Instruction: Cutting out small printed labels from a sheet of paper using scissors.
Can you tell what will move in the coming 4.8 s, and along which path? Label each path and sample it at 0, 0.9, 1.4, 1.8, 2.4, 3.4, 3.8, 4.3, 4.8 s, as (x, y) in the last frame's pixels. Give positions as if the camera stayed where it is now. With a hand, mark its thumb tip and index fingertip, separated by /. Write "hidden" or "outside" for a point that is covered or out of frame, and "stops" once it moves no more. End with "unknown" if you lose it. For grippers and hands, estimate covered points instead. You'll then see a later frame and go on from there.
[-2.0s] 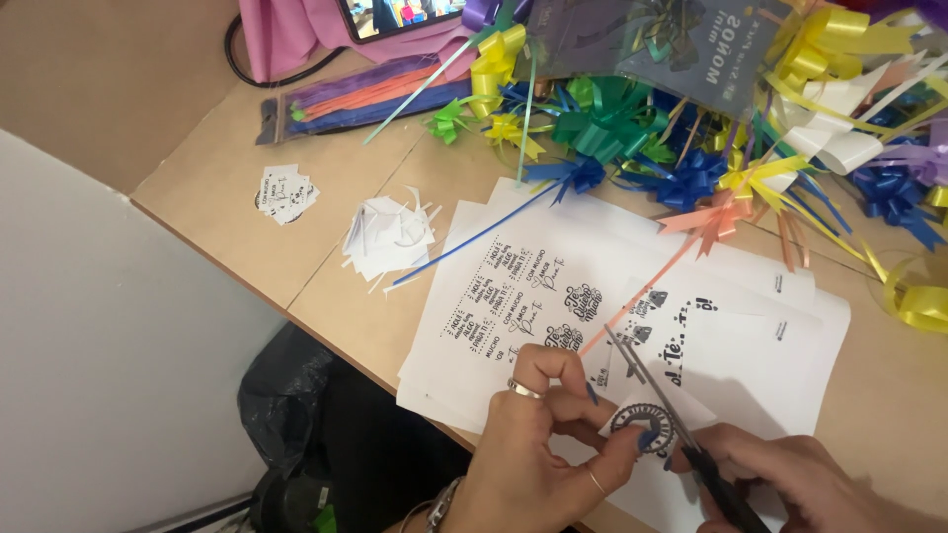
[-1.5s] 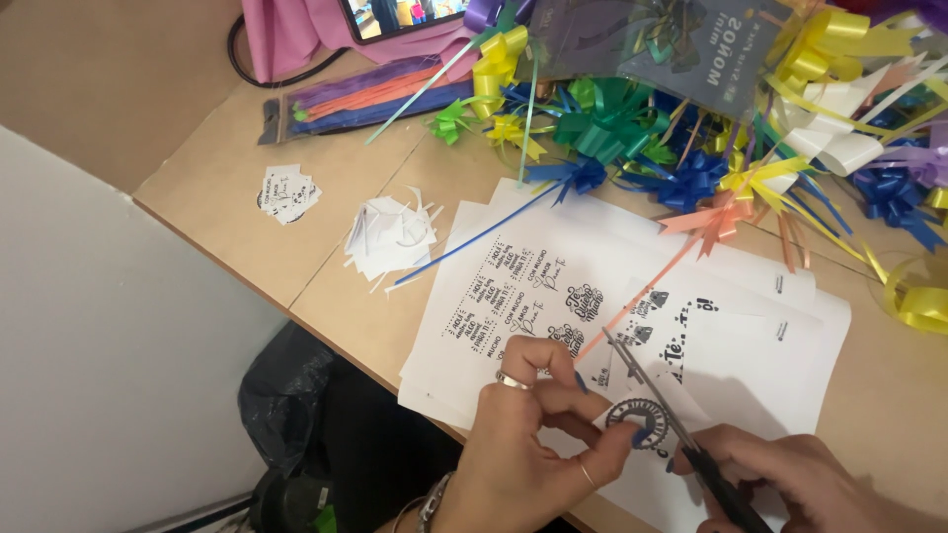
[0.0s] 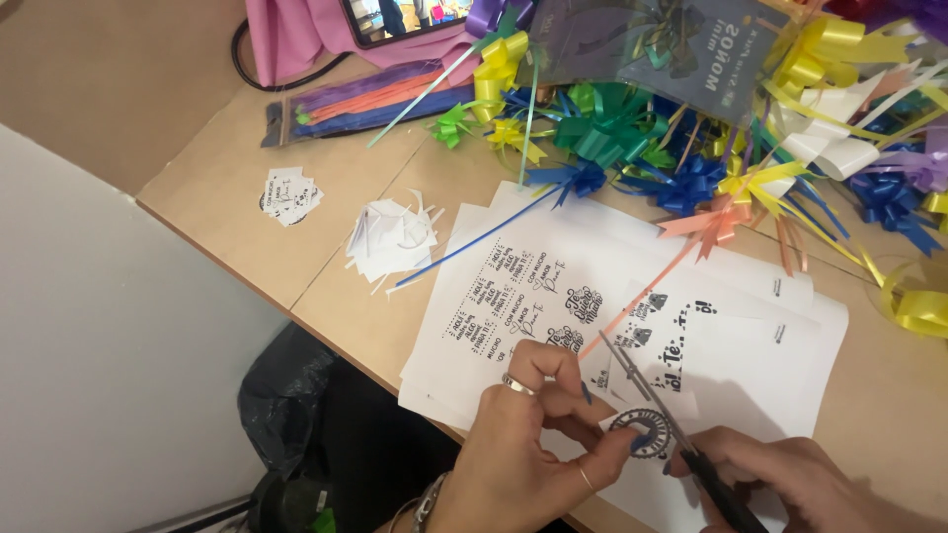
round printed label with heart: (640, 434) (630, 426) (627, 423) (632, 417) (641, 425) (637, 426) (634, 424) (630, 421) (624, 418)
left hand: (628, 441)/(625, 424) (615, 428)/(607, 419) (612, 422)/(593, 418) (616, 423)/(574, 382) (637, 432)/(585, 392) (630, 435)/(585, 396) (626, 434)/(581, 395) (621, 432)/(572, 389) (610, 429)/(590, 409)

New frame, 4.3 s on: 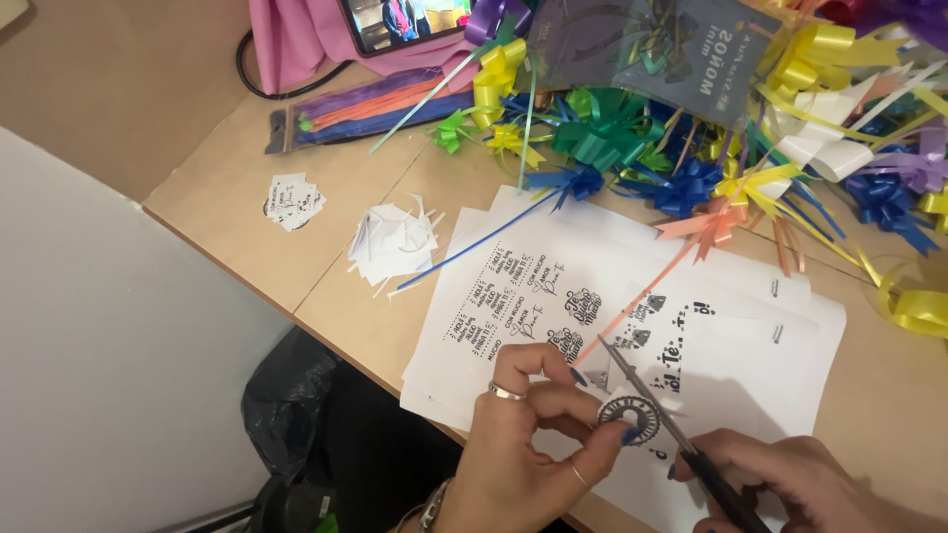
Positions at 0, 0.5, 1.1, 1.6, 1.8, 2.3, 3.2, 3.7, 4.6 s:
left hand: (620, 431)/(571, 389) (609, 429)/(589, 409) (607, 424)/(550, 381) (613, 426)/(549, 379) (617, 426)/(550, 389) (633, 433)/(577, 391) (616, 429)/(578, 388) (612, 422)/(556, 376) (606, 421)/(551, 376)

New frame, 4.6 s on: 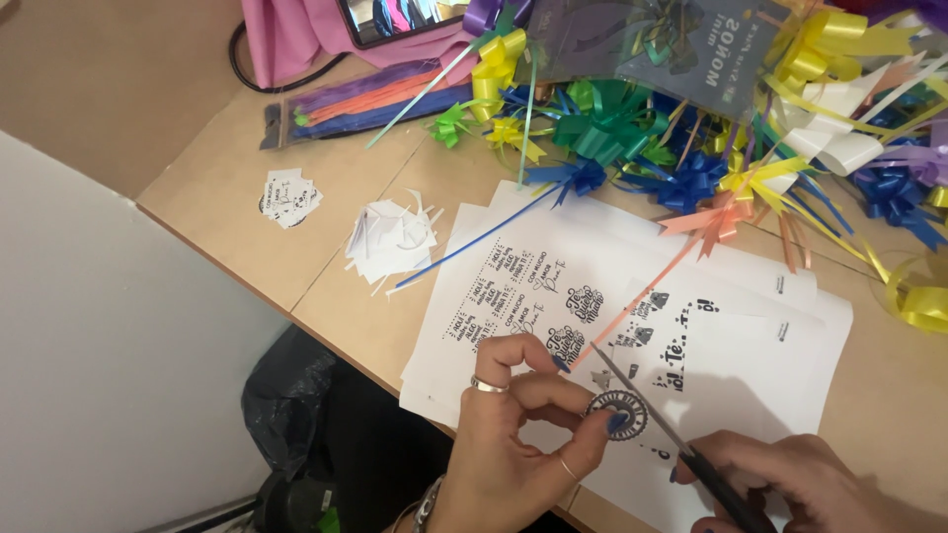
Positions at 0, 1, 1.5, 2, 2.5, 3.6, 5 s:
black-handled scissors: (687, 450) (687, 453) (687, 454) (684, 458) (683, 461) (693, 446) (745, 347)
round printed label with heart: (616, 416) (630, 428) (631, 435) (623, 433) (618, 433) (612, 431) (282, 200)
left hand: (608, 423)/(551, 377) (618, 432)/(570, 392) (617, 439)/(573, 391) (611, 433)/(569, 388) (604, 432)/(570, 394) (602, 427)/(544, 383) (432, 264)/(420, 227)
right hand: (698, 531)/(681, 483) outside/(673, 485) outside/(674, 491) outside/(670, 491) outside/(672, 492) (703, 528)/(682, 478) (753, 385)/(711, 384)

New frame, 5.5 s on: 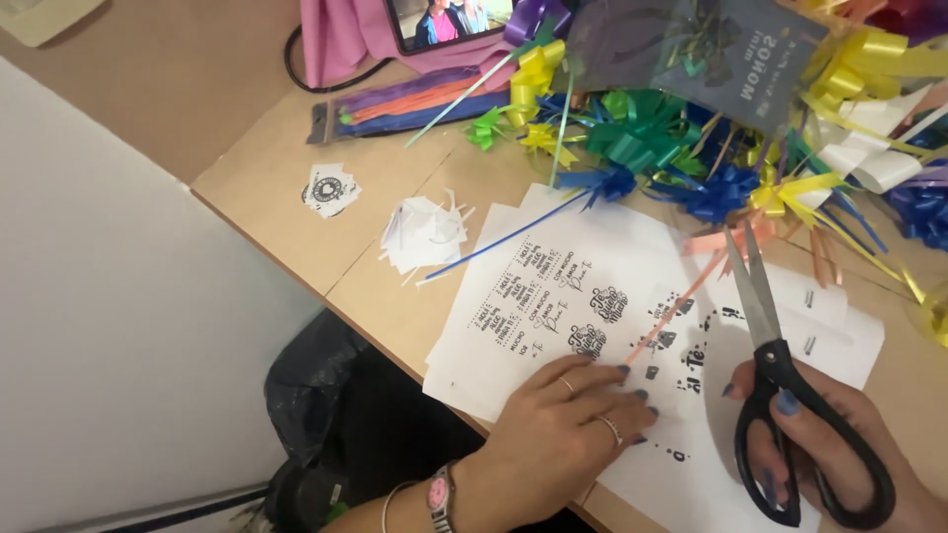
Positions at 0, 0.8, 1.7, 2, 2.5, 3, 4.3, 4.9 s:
black-handled scissors: (770, 355) (763, 357) (809, 334) (853, 328) (831, 334) (777, 339) (744, 339) (744, 339)
curved white paper trimming: (640, 403) (410, 193) hidden hidden (371, 219) stops
blank leftover paper sheet: (711, 403) (711, 403) (711, 403) (711, 403) (711, 403) outside (698, 419) (691, 442)
left hand: (640, 421)/(650, 414) (388, 208)/(402, 190) (444, 287)/(433, 221) (443, 289)/(431, 223) (603, 491)/(621, 361) outside/(665, 525) (446, 436)/(441, 348) (445, 353)/(459, 285)
right hand: (770, 390)/(727, 389) (757, 392)/(726, 391) (806, 386)/(771, 367) (833, 396)/(862, 349) (837, 406)/(851, 343) (842, 396)/(803, 327) (790, 416)/(771, 397) (722, 449)/(697, 433)

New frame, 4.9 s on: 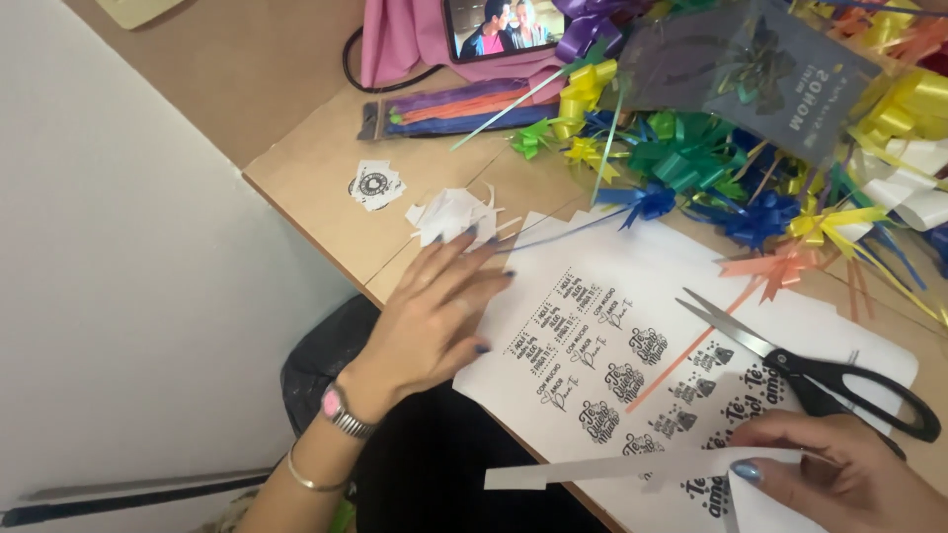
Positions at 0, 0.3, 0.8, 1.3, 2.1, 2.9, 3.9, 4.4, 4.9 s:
blank leftover paper sheet: (711, 463) (708, 467) (708, 469) (723, 452) (730, 423) (682, 440) (724, 436) (685, 503) (699, 487)
small blue bow with long tail: (646, 203) (646, 203) (624, 33) outside hidden hidden hidden hidden hidden
left hand: (489, 343)/(505, 280) (581, 269)/(570, 220) (677, 10)/(657, 2) (911, 79)/(907, 94) (707, 404)/(697, 397) (643, 368)/(659, 355) (752, 454)/(737, 400) (690, 429)/(673, 420) (690, 430)/(664, 436)
right hand: (748, 468)/(722, 451) (747, 472)/(720, 456) (735, 474)/(714, 467) (758, 447)/(730, 436) (779, 380)/(747, 381) (737, 422)/(717, 396) (764, 413)/(718, 386) (714, 464)/(678, 452) (715, 463)/(694, 430)

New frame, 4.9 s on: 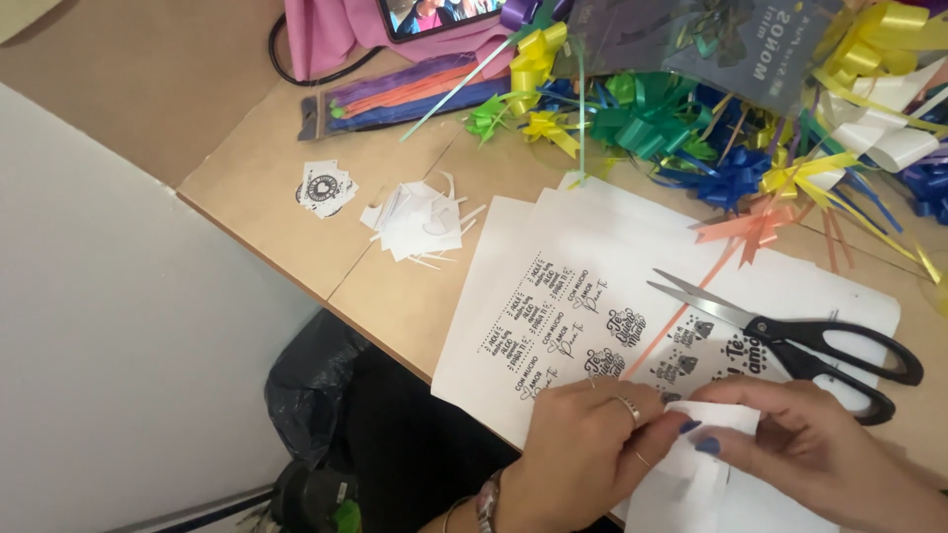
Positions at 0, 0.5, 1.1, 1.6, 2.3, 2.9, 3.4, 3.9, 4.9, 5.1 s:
blank leftover paper sheet: (696, 459) (699, 457) (691, 443) (706, 427) (725, 430) (694, 430) (710, 427) (695, 433) (684, 449) (376, 204)
left hand: (683, 420)/(657, 427) (674, 424)/(666, 415) (652, 412)/(689, 358) (677, 433)/(693, 347) (694, 441)/(729, 396) (658, 419)/(722, 387) (673, 420)/(697, 408) (689, 440)/(683, 412) (640, 445)/(654, 437) (386, 233)/(384, 264)
right hand: (710, 438)/(686, 406) (710, 431)/(697, 405) (746, 486)/(700, 451) (733, 460)/(709, 409) (732, 442)/(753, 418) (745, 493)/(713, 452) (730, 476)/(733, 415) (724, 453)/(706, 441) (743, 470)/(749, 477) (738, 448)/(755, 468)

